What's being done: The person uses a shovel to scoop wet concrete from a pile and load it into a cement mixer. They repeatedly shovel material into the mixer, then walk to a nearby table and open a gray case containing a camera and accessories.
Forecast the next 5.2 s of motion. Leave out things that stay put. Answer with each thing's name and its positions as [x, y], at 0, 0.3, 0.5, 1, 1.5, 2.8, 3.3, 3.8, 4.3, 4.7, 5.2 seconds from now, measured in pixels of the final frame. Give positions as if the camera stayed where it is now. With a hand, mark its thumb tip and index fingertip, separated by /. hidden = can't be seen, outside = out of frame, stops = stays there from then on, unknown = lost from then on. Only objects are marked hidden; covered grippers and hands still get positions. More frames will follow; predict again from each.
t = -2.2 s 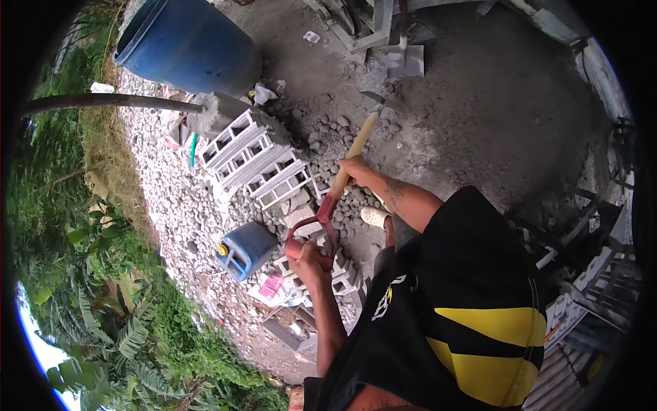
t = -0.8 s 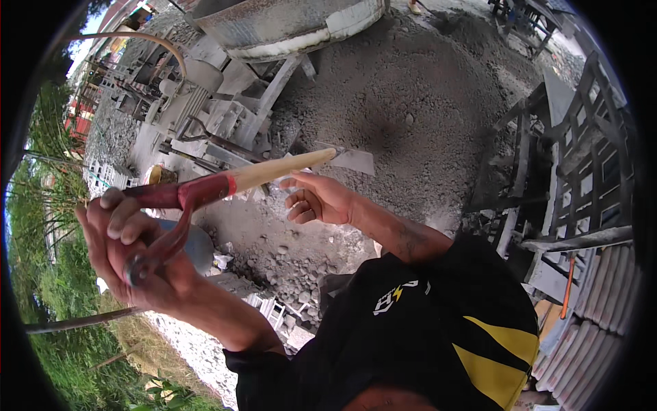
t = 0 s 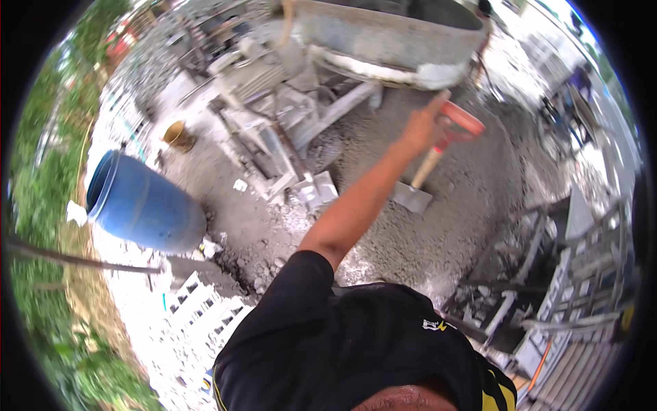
thin black cable: hidden hidden hidden hidden hidden hidden [198, 21] [198, 21] [198, 21] [197, 20] [203, 4]
left hand: [448, 124]/[445, 98] [309, 252]/[308, 250] [284, 291]/[286, 294] [103, 131]/[114, 125] [91, 85]/[102, 73] [196, 88]/[196, 91] [223, 43]/[223, 44] [204, 25]/[204, 26] [210, 31]/[206, 34] [205, 17]/[204, 18] outside
right hand: [419, 315]/[422, 315] [366, 243]/[365, 247] [332, 225]/[331, 231] [267, 201]/[272, 204] [229, 159]/[235, 164] [234, 67]/[237, 72] [256, 41]/[256, 45] [271, 25]/[273, 28] outside [235, 4]/[233, 5] outside

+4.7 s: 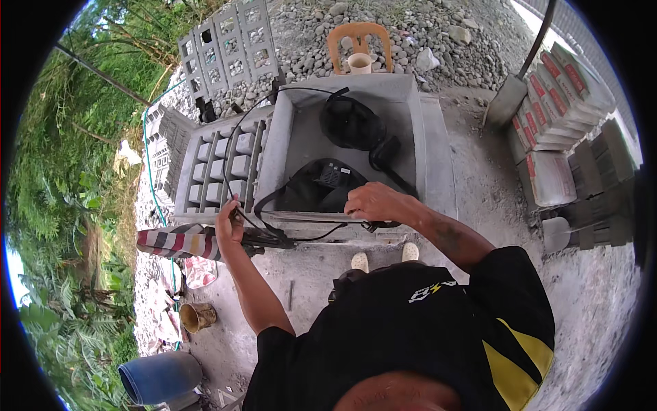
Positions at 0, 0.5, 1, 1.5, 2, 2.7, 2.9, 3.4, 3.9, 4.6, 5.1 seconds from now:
gray rectangular metal frame: [344, 150] [344, 150] [344, 150] [336, 159] [353, 155] [337, 156] [329, 151] [331, 150] [328, 155] [329, 165] [333, 171]
thin black cable: [227, 159] [258, 84] [270, 114] [291, 144] stops
left hand: [231, 202]/[234, 197] [252, 60]/[250, 54] [353, 191]/[351, 198] [291, 165]/[282, 162] [274, 153]/[269, 156] [238, 150]/[236, 150] [220, 151]/[219, 152] [188, 178]/[188, 174] [223, 172]/[220, 173] [249, 168]/[246, 170] [237, 255]/[234, 242]
right hand: [356, 224]/[349, 210] [368, 148]/[358, 146] [379, 114]/[377, 115] [392, 105]/[391, 91] [427, 144]/[426, 137] [433, 137]/[429, 124] [441, 130]/[439, 115] [482, 107]/[478, 90] [446, 137]/[439, 120] [401, 135]/[392, 119] [398, 127]/[391, 118]

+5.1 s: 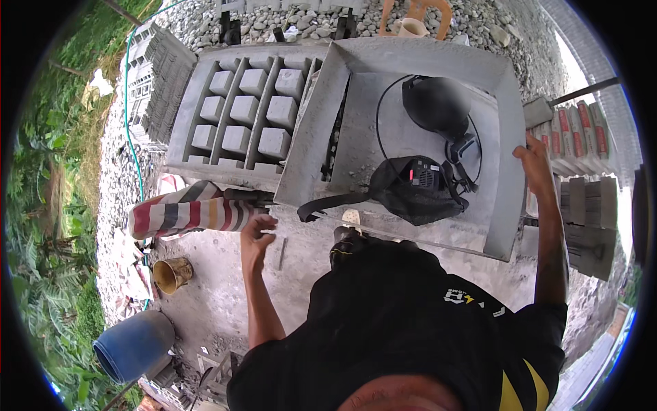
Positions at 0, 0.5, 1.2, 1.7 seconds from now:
gray rectangular metal frame: [404, 146] [411, 138] [412, 137] [454, 179]
left hand: [281, 229]/[273, 210] [298, 173]/[295, 167] [313, 127]/[302, 121] [304, 219]/[295, 212]
right hand: [517, 152]/[508, 136] [513, 146]/[506, 135] [506, 147]/[503, 142] [571, 176]/[573, 147]

